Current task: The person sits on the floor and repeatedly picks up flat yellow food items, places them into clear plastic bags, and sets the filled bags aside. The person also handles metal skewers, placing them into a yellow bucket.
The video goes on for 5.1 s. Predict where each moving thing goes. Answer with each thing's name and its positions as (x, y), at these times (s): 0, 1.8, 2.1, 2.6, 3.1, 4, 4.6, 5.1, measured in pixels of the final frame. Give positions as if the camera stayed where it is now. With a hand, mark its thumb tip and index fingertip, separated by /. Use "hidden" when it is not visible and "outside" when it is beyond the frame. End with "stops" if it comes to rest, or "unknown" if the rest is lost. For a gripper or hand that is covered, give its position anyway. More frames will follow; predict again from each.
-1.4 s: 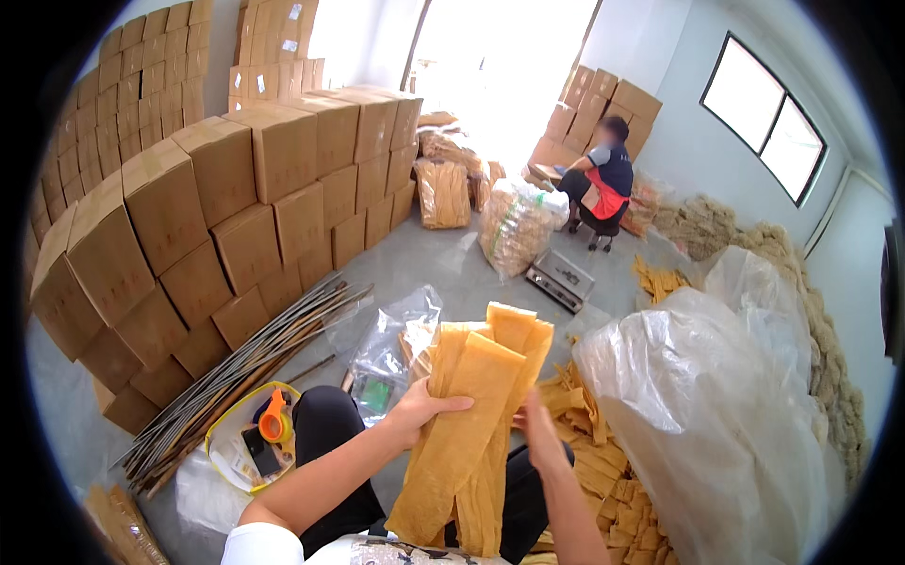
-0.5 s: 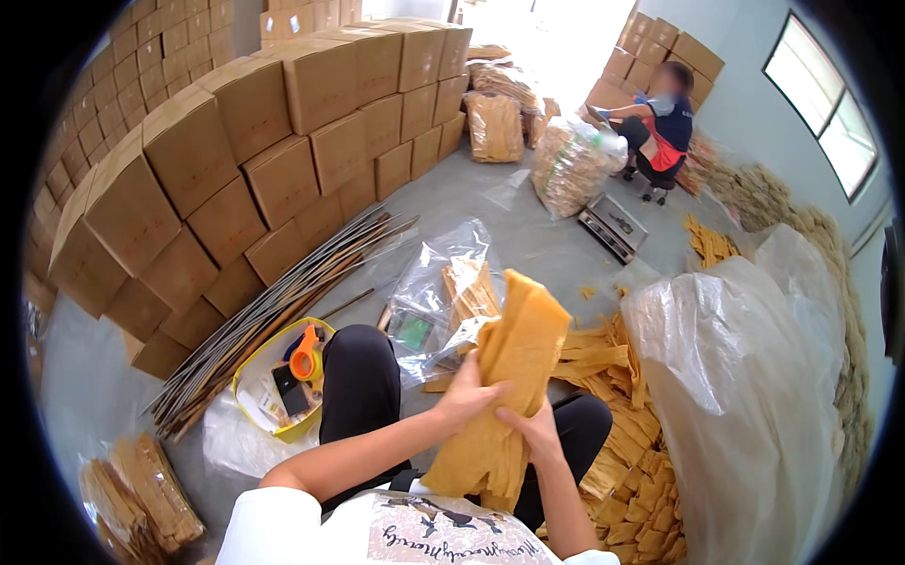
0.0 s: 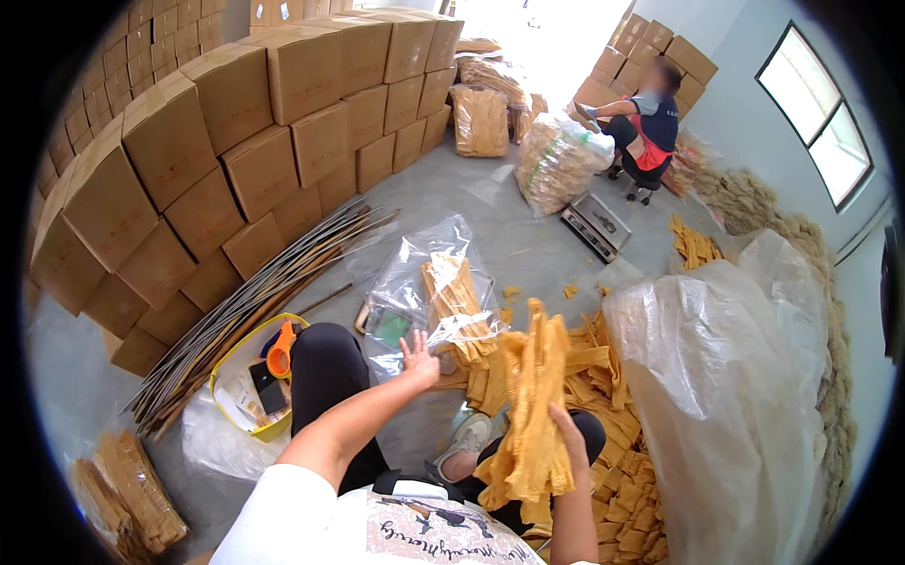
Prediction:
clear plastic bag of yellow strips: (436, 292) (488, 258) (500, 265) (503, 264) (495, 260) stops
bunch of flat yellow tofu skin strips: (532, 410) (471, 318) hidden hidden hidden hidden hidden hidden
bunch of flat yellow tofu skin strips: hidden (551, 348) (551, 348) (551, 348) (547, 341) (530, 355) (524, 351) (523, 358)
left hand: (430, 377)/(430, 358) (442, 315)/(447, 313) (441, 320)/(451, 311) (427, 321)/(444, 310) (425, 320)/(443, 311) (428, 321)/(448, 308) stops
right hand: (556, 406)/(538, 402) (529, 359)/(531, 336) (550, 420)/(561, 412) (542, 386)/(554, 375) (530, 386)/(522, 348) (496, 414)/(491, 404) (496, 406)/(495, 407) (482, 398)/(478, 395)

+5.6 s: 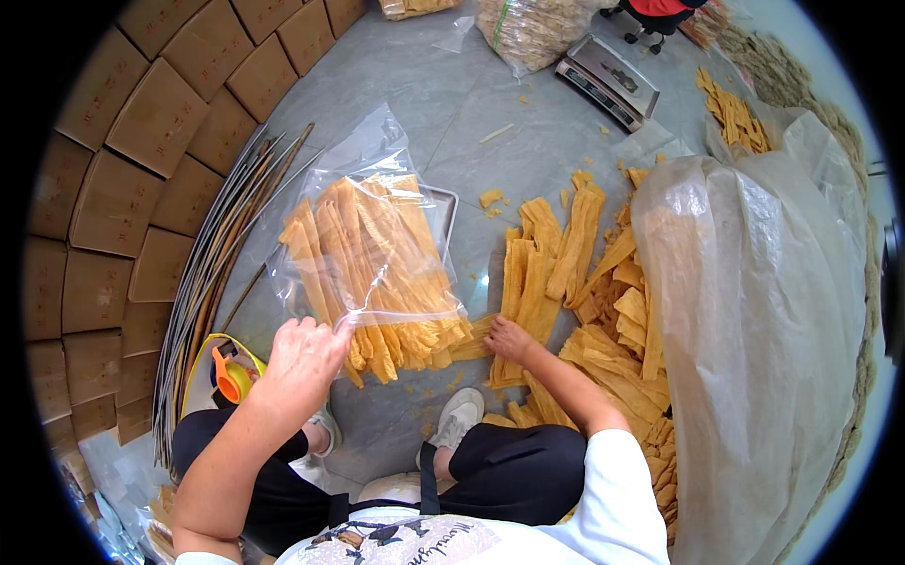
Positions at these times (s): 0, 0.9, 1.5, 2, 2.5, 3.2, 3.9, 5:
clear plastic bag of yellow strips: (366, 244) (364, 244) (347, 235) (343, 237) (362, 249) (366, 247) (377, 246) (371, 251)
bunch of flat yellow tofu skin strips: (523, 308) (512, 324) (388, 370) (403, 305) (419, 322) (429, 317) hidden hidden
bunch of flat yellow tofu skin strips: hidden hidden (535, 303) (535, 303) (535, 303) (535, 303) (535, 303) (507, 357)
left hand: (318, 356)/(347, 315) (316, 352)/(346, 296) (357, 355)/(371, 299) (363, 356)/(386, 293) (364, 356)/(394, 299) (362, 356)/(392, 300) (359, 362)/(395, 308) (355, 363)/(390, 312)
right hand: (494, 345)/(496, 341) (496, 363)/(494, 356) (384, 332)/(380, 290) (395, 256)/(393, 214) (474, 318)/(462, 294) (485, 343)/(467, 355) (489, 351)/(486, 338) (499, 372)/(503, 366)

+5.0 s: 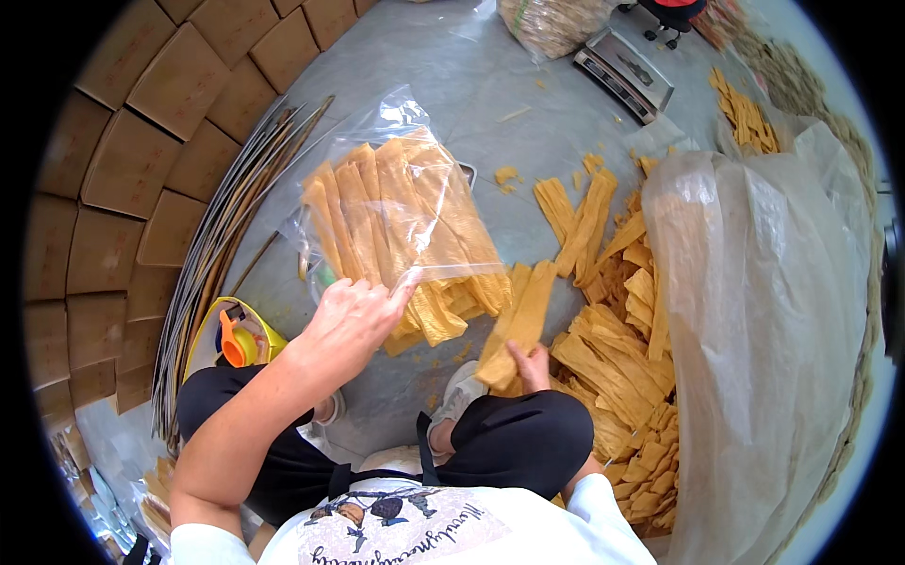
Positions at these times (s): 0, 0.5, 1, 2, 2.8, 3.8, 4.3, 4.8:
clear plastic bag of yellow strips: (394, 206) (392, 194) (404, 188) (385, 212) (385, 209) (326, 220) (302, 222) (302, 224)
bunch of flat yellow tofu skin strips: (518, 325) (472, 316) (467, 344) (490, 345) (485, 339) (488, 316) (474, 303) (419, 288)
left hand: (371, 316)/(409, 266) (371, 318)/(406, 270) (373, 314)/(410, 267) (376, 312)/(414, 266) (375, 312)/(410, 267) (392, 310)/(420, 259) (385, 301)/(408, 251) (399, 307)/(421, 256)
right hand: (507, 345)/(510, 340) (471, 335)/(466, 332) (490, 344)/(483, 335) (512, 338)/(506, 330) (505, 347)/(488, 322) (521, 309)/(514, 285) (494, 285)/(492, 262) (436, 269)/(431, 249)

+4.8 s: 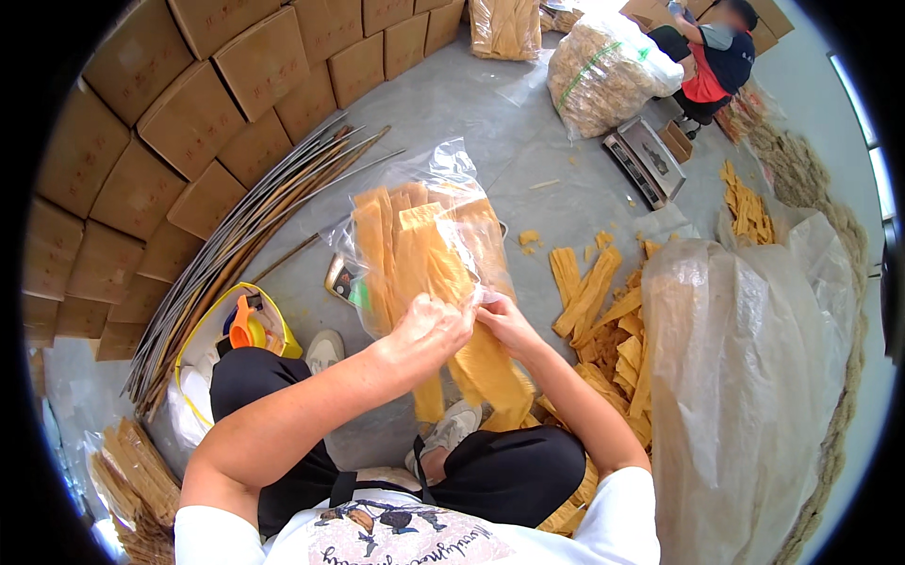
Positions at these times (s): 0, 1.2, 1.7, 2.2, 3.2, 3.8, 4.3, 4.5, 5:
clear plastic bag of yellow strips: (428, 237) (463, 239) (470, 235) (463, 245) (396, 267) stops
bunch of flat yellow tofu skin strips: (460, 318) (438, 281) hidden hidden hidden hidden hidden hidden hidden
bunch of flat yellow tofu skin strips: (585, 290) (583, 290) (580, 301) (570, 321) (480, 444) (475, 399) (497, 336) (519, 328) (496, 308)
bunch of flat yellow tofu skin strips: hidden hidden hidden hidden hidden hidden (661, 355) (661, 355) (641, 356)
left hand: (442, 329)/(470, 290) (424, 342)/(447, 317) (420, 341)/(451, 313) (422, 345)/(444, 324) (466, 425)/(479, 411) (469, 408)/(477, 391) (473, 361)/(475, 345) (477, 373)/(477, 347) (460, 355)/(454, 330)
right hand: (469, 306)/(464, 288) (577, 317)/(592, 321) (550, 335)/(578, 334) (542, 358)/(545, 348) (464, 477)/(481, 440) (553, 494)/(572, 469) (700, 382)/(703, 388) (682, 383)/(693, 390) (620, 382)/(639, 369)

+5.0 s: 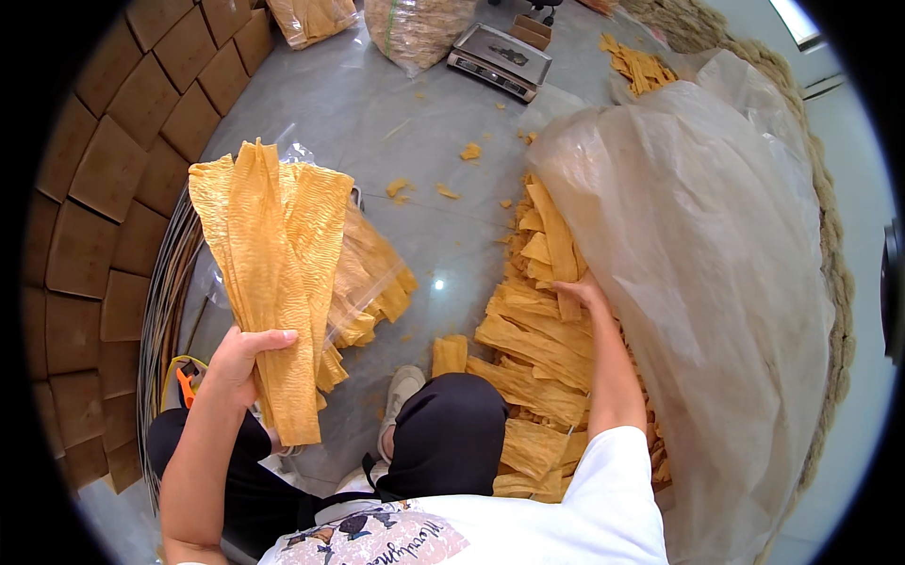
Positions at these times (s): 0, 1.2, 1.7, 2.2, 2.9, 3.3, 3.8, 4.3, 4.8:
bunch of flat yellow tofu skin strips: (274, 275) (299, 276) (304, 341) (253, 406) (263, 406) (289, 422) (274, 421) (268, 405) (337, 491)
bunch of flat yellow tofu skin strips: (560, 247) (577, 304) (561, 469) (294, 515) hidden hidden hidden hidden hidden
left hand: (292, 334)/(295, 312) (315, 340)/(321, 321) (319, 396)/(339, 375) (254, 432)/(299, 407) (276, 447)/(281, 394) (315, 498)/(308, 444) (327, 488)/(309, 440) (270, 441)/(288, 399) (311, 441)/(353, 454)
right hand: (554, 284)/(575, 262) (586, 351)/(598, 333) (558, 492)/(546, 461) (376, 535)/(367, 482) (333, 476)/(329, 429) (350, 506)/(368, 457) (330, 496)/(348, 439) (362, 462)/(370, 430) (357, 499)/(328, 464)

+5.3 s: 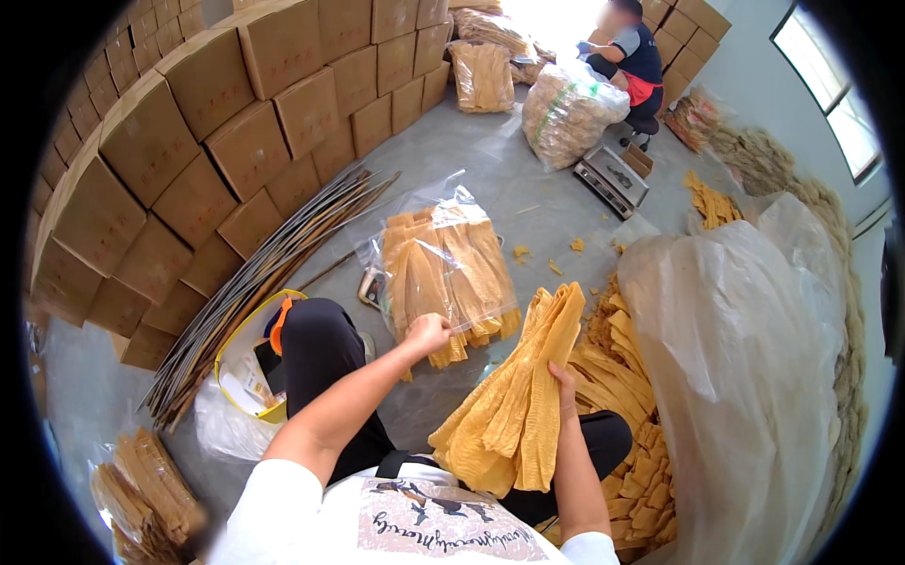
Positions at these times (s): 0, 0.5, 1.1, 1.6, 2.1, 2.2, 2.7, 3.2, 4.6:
clear plastic bag of yellow strips: (443, 258) (445, 255) (449, 237) (437, 238) (429, 231) (428, 229) (430, 230) (431, 233) (447, 241)
bunch of flat yellow tofu skin strips: (519, 395) (507, 385) (469, 360) (464, 354) (474, 333) (479, 334) (493, 342) (461, 299) (469, 278)
left hand: (450, 330)/(451, 328) (445, 315)/(442, 314) (450, 258)/(450, 257) (466, 296)/(466, 295) (469, 301)/(467, 295) (464, 302)/(465, 296) (452, 289)/(458, 281) (460, 297)/(462, 295) (446, 290)/(452, 286)
right hand: (550, 365)/(536, 352) (535, 358)/(521, 350) (482, 343)/(473, 345) (468, 325)/(463, 330) (477, 306)/(467, 299) (482, 312)/(473, 305) (512, 321)/(494, 320) (458, 268)/(458, 269) (489, 359)/(489, 364)

